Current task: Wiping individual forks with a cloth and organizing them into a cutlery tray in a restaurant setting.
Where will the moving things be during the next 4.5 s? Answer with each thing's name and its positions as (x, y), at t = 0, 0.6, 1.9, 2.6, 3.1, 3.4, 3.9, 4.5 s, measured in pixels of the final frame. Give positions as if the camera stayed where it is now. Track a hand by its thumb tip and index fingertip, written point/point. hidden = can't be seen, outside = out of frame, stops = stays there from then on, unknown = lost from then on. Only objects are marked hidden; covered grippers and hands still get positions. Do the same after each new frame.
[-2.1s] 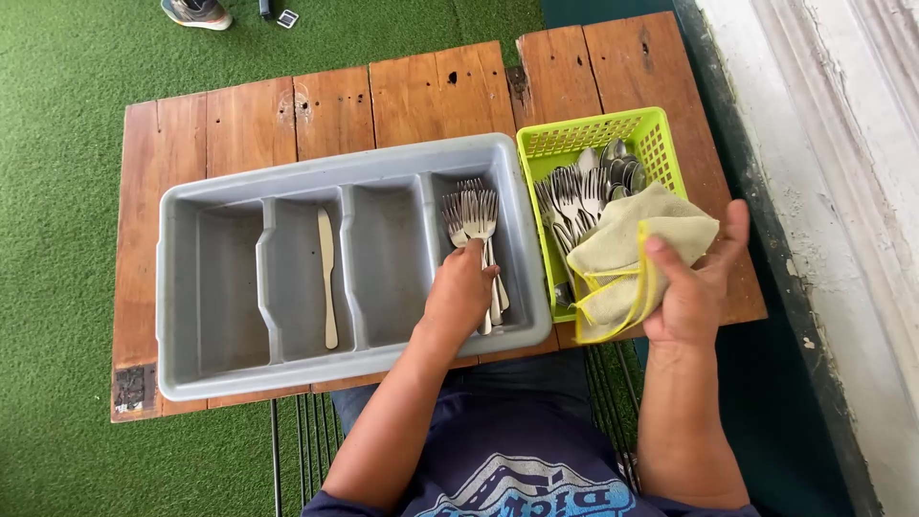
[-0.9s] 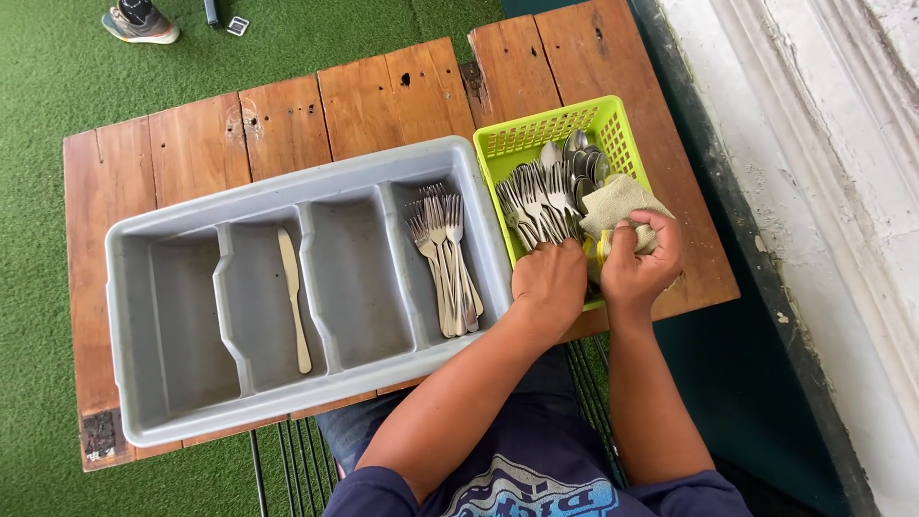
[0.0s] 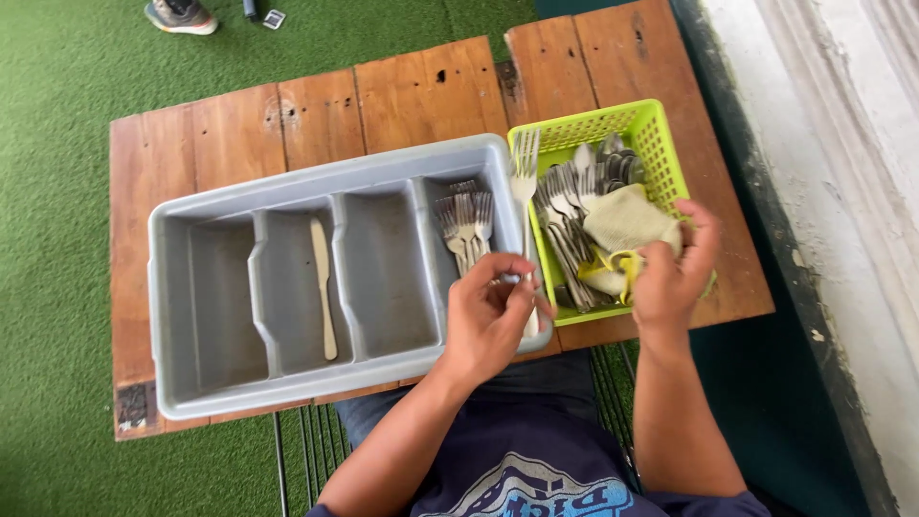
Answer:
pale cloth with yellow trim: (627, 237) (438, 361) (414, 378) (443, 355) (440, 358) (428, 375) (434, 373) (439, 368)
metal fork: (527, 230) (440, 360) (426, 350) (468, 326) (459, 338) (440, 344) (450, 347) (452, 342)
left hand: (527, 288)/(536, 277) (438, 397)/(445, 385) (427, 402)/(428, 387) (461, 392)/(468, 378) (467, 399)/(472, 401) (454, 395)/(446, 414) (475, 417)/(466, 417) (475, 409)/(469, 423)
right hand: (645, 251)/(676, 202) (494, 360)/(457, 310) (432, 396)/(410, 356) (459, 342)/(456, 346) (456, 344)/(451, 335) (433, 365)/(424, 352) (454, 351)/(435, 341) (455, 338)/(443, 339)

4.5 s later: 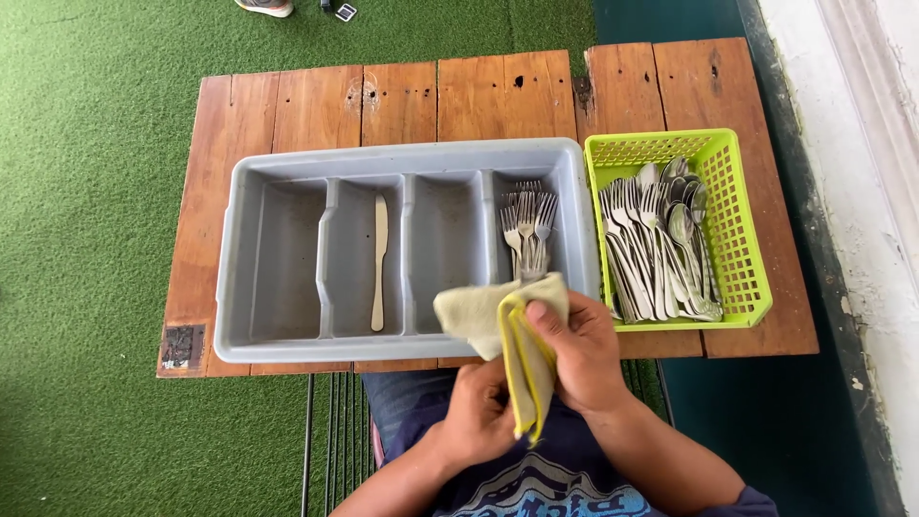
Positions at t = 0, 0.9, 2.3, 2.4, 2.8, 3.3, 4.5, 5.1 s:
pale cloth with yellow trim: (513, 337) (508, 335) (494, 351) (504, 336) (488, 337) (516, 308) (531, 278) (504, 308)
metal fork: (517, 320) (515, 321) (516, 328) (528, 327) (515, 312) (538, 322) (539, 322) (526, 323)
left hand: (532, 387)/(524, 400) (533, 401)/(523, 410) (512, 393)/(509, 397) (512, 392)/(505, 415) (511, 369)/(507, 372) (524, 379)/(528, 385) (525, 382)/(524, 390) (520, 372)/(521, 379)
right hand: (534, 310)/(518, 312) (520, 313)/(519, 292) (501, 331)/(514, 360) (536, 309)/(543, 346) (506, 342)/(497, 341) (539, 299)/(525, 307) (544, 266)/(552, 254) (509, 281)/(509, 284)

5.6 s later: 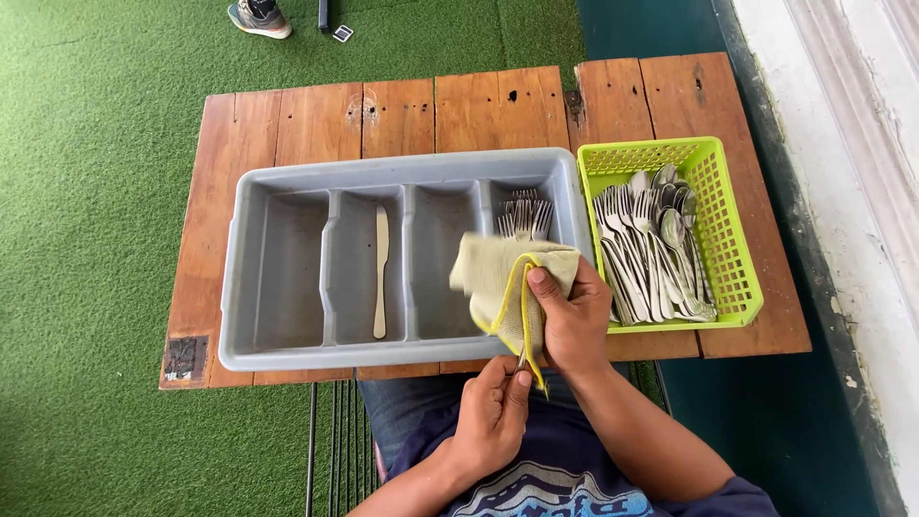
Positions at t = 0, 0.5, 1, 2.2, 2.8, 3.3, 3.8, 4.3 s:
pale cloth with yellow trim: (511, 287) (514, 288) (569, 258) (521, 330) (510, 327) (535, 293) (547, 281) (541, 302)
metal fork: (534, 323) (536, 327) (543, 327) (515, 299) (519, 323) (542, 324) (545, 319) (537, 319)
left hand: (527, 375)/(527, 386) (527, 379)/(530, 386) (530, 386)/(536, 392) (510, 350)/(515, 350) (535, 392)/(526, 393) (536, 385)/(531, 396) (536, 385)/(535, 392) (524, 386)/(525, 406)
right hand: (533, 271)/(536, 260) (540, 272)/(537, 265) (617, 246)/(613, 239) (513, 338)/(514, 304) (519, 283)/(535, 276) (563, 263)/(585, 243) (565, 261)/(590, 229) (546, 278)/(564, 263)

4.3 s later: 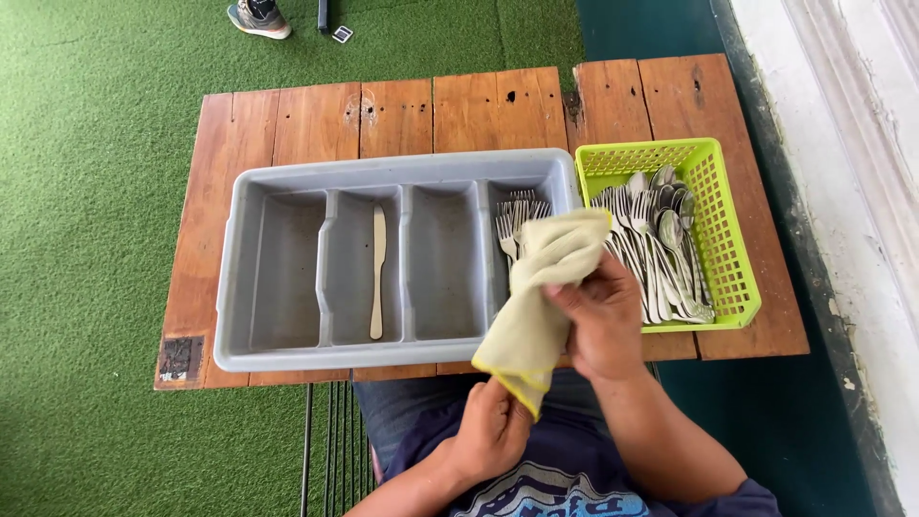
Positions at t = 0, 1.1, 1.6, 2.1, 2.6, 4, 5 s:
pale cloth with yellow trim: (538, 302) (506, 334) (642, 283) (524, 321) (526, 311) (535, 310) (533, 308)
metal fork: (534, 319) (508, 320) (463, 313) (541, 299) (546, 307) (542, 313) (542, 314)
left hand: (521, 387)/(522, 406) (508, 404)/(509, 397) (469, 361)/(480, 354) (553, 401)/(538, 348) (537, 379)/(536, 361) (531, 390)/(546, 401) (535, 384)/(541, 403)
right hand: (543, 278)/(561, 262) (509, 307)/(508, 308) (645, 279)/(649, 226) (566, 305)/(552, 292) (561, 264)/(561, 276) (578, 270)/(570, 302) (578, 263)/(569, 295)

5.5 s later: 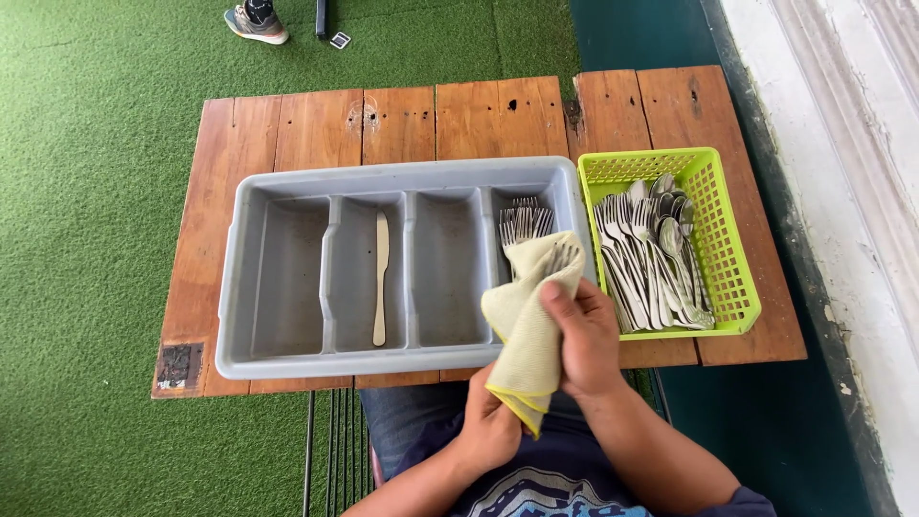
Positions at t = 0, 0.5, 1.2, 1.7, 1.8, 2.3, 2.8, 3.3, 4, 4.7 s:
pale cloth with yellow trim: (531, 323) (528, 340) (549, 311) (539, 325) (551, 309) (529, 337) (533, 366) (531, 369) (717, 276) (729, 271)
metal fork: (536, 316) (542, 319) (553, 296) (548, 292) (552, 294) (539, 284) (520, 305) (478, 258) (527, 268) hidden
left hand: (521, 391)/(534, 402) (537, 390)/(530, 402) (520, 391)/(528, 398) (536, 387)/(533, 384) (525, 391)/(524, 406) (496, 324)/(499, 327) (521, 298)/(513, 300) (487, 261)/(486, 273) (517, 272)/(512, 285) (619, 310)/(616, 303)
right hand: (548, 289)/(537, 288) (573, 302)/(540, 307) (578, 273)/(565, 285) (550, 289)/(547, 289) (568, 269)/(562, 271) (528, 311)/(523, 309) (502, 343)/(534, 359) (505, 344)/(542, 369) (783, 276)/(755, 285) (772, 286)/(739, 299)

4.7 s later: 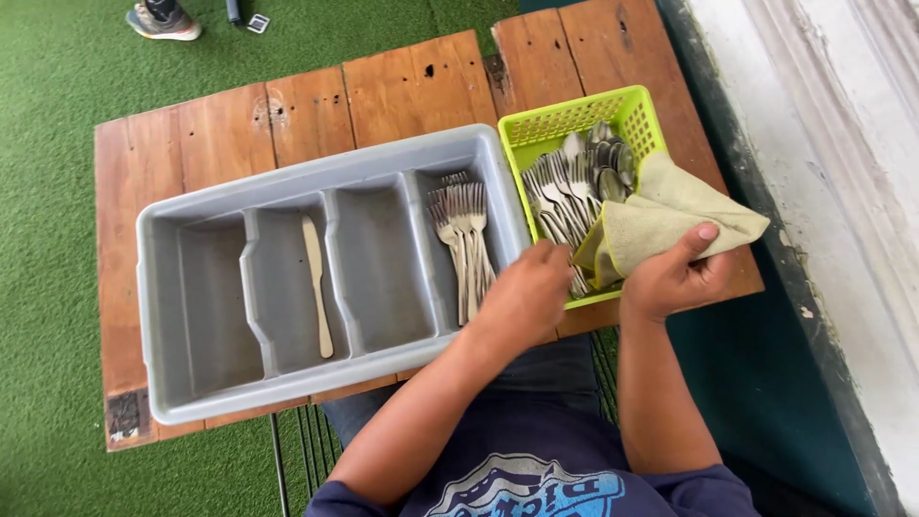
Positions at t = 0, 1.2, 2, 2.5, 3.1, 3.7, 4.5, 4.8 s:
pale cloth with yellow trim: (668, 223) (681, 223) (681, 216) (674, 203) (532, 316) (433, 345) (444, 318) (382, 389)
metal fork: hidden (581, 208) (599, 178) (583, 189) (439, 289) (414, 346) (385, 338) (388, 321)
left hand: (565, 281)/(561, 274) (586, 240)/(587, 228) (603, 211)/(607, 209) (571, 212)/(584, 203) (443, 338)/(442, 335) (419, 376)/(417, 377) (398, 363)/(377, 349) (436, 374)/(388, 349)
right hand: (711, 233)/(683, 250) (732, 233)/(723, 213) (733, 219)/(714, 211) (734, 206)/(707, 193) (565, 248)/(541, 270) (454, 314)/(433, 331) (511, 311)/(509, 275) (414, 394)/(405, 394)

